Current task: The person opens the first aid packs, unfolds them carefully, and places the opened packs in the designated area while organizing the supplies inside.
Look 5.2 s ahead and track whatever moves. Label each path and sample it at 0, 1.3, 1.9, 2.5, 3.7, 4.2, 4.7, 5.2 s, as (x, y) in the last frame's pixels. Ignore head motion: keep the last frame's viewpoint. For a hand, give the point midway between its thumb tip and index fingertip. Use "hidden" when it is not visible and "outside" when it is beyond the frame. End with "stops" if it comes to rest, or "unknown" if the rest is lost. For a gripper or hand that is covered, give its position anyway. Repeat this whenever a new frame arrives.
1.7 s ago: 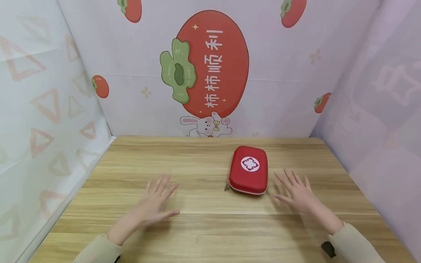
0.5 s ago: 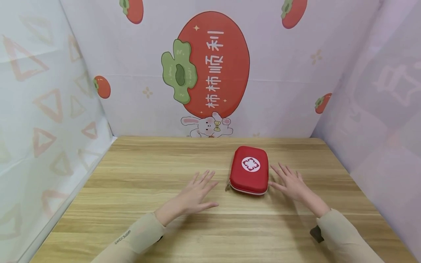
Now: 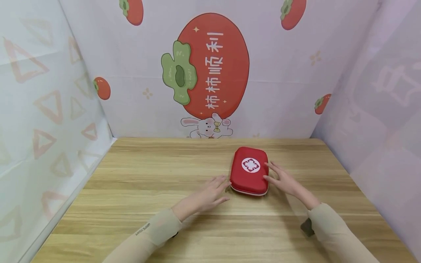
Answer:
red zippered first aid case: (249, 171) (244, 179) (236, 187) (228, 193) (222, 192) stops
left hand: (230, 192) (230, 200) (217, 205) (205, 206) (196, 193) (191, 189) (192, 190) (192, 193)
right hand: (266, 171) (256, 184) (249, 196) (240, 205) (228, 204) (229, 201) unknown

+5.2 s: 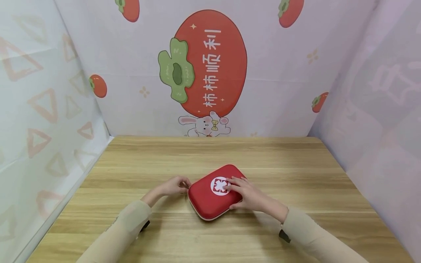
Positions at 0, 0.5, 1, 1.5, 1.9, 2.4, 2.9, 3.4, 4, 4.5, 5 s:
left hand: (190, 191) (189, 195) (187, 195) (186, 195) (184, 197) (183, 200) (187, 210) (190, 215) (184, 204) (180, 191) (182, 184)

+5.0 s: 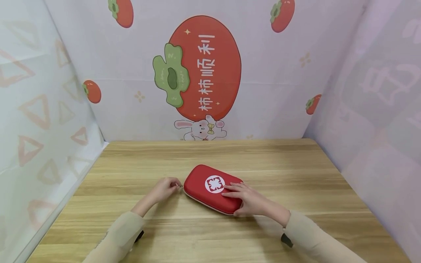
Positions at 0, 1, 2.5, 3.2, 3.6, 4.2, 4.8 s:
left hand: (178, 189) (177, 192) (190, 208) (196, 210) (193, 205) (186, 194) (188, 188)
right hand: (227, 206) (228, 206) (227, 206) (225, 206) (225, 208) (220, 213) (216, 214)

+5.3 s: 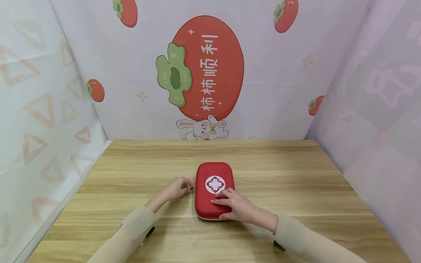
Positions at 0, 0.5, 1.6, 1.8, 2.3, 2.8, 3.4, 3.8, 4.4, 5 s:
left hand: (190, 191) (188, 205) (193, 223) (190, 218) (183, 200) (182, 188) (182, 186) (180, 192) (186, 212) (196, 219)
right hand: (215, 213) (214, 212) (214, 212) (215, 212) (216, 213) (220, 197) stops

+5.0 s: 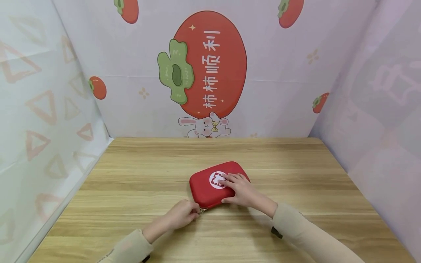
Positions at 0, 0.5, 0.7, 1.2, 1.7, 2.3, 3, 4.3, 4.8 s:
left hand: (198, 217) (199, 217) (198, 215) (197, 185) (201, 177) (201, 183) (201, 194) (198, 188) (206, 180)
right hand: (221, 193) (223, 194) (227, 194) (240, 194) (240, 196) (237, 189) (231, 184) (228, 194) (222, 197)

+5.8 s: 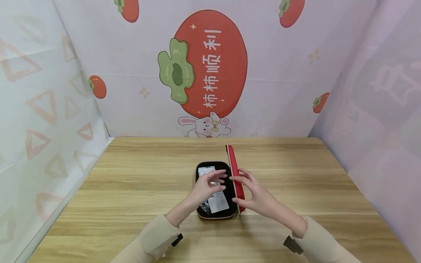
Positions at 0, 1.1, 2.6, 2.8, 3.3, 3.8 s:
red zippered first aid case: (225, 188) (228, 188) (220, 197) (217, 199) (215, 200) (215, 201)
left hand: (225, 179) (194, 191) (178, 203) (175, 205) (172, 207) (172, 207)
right hand: (232, 190) (260, 186) (262, 203) (260, 206) (257, 208) (238, 195)

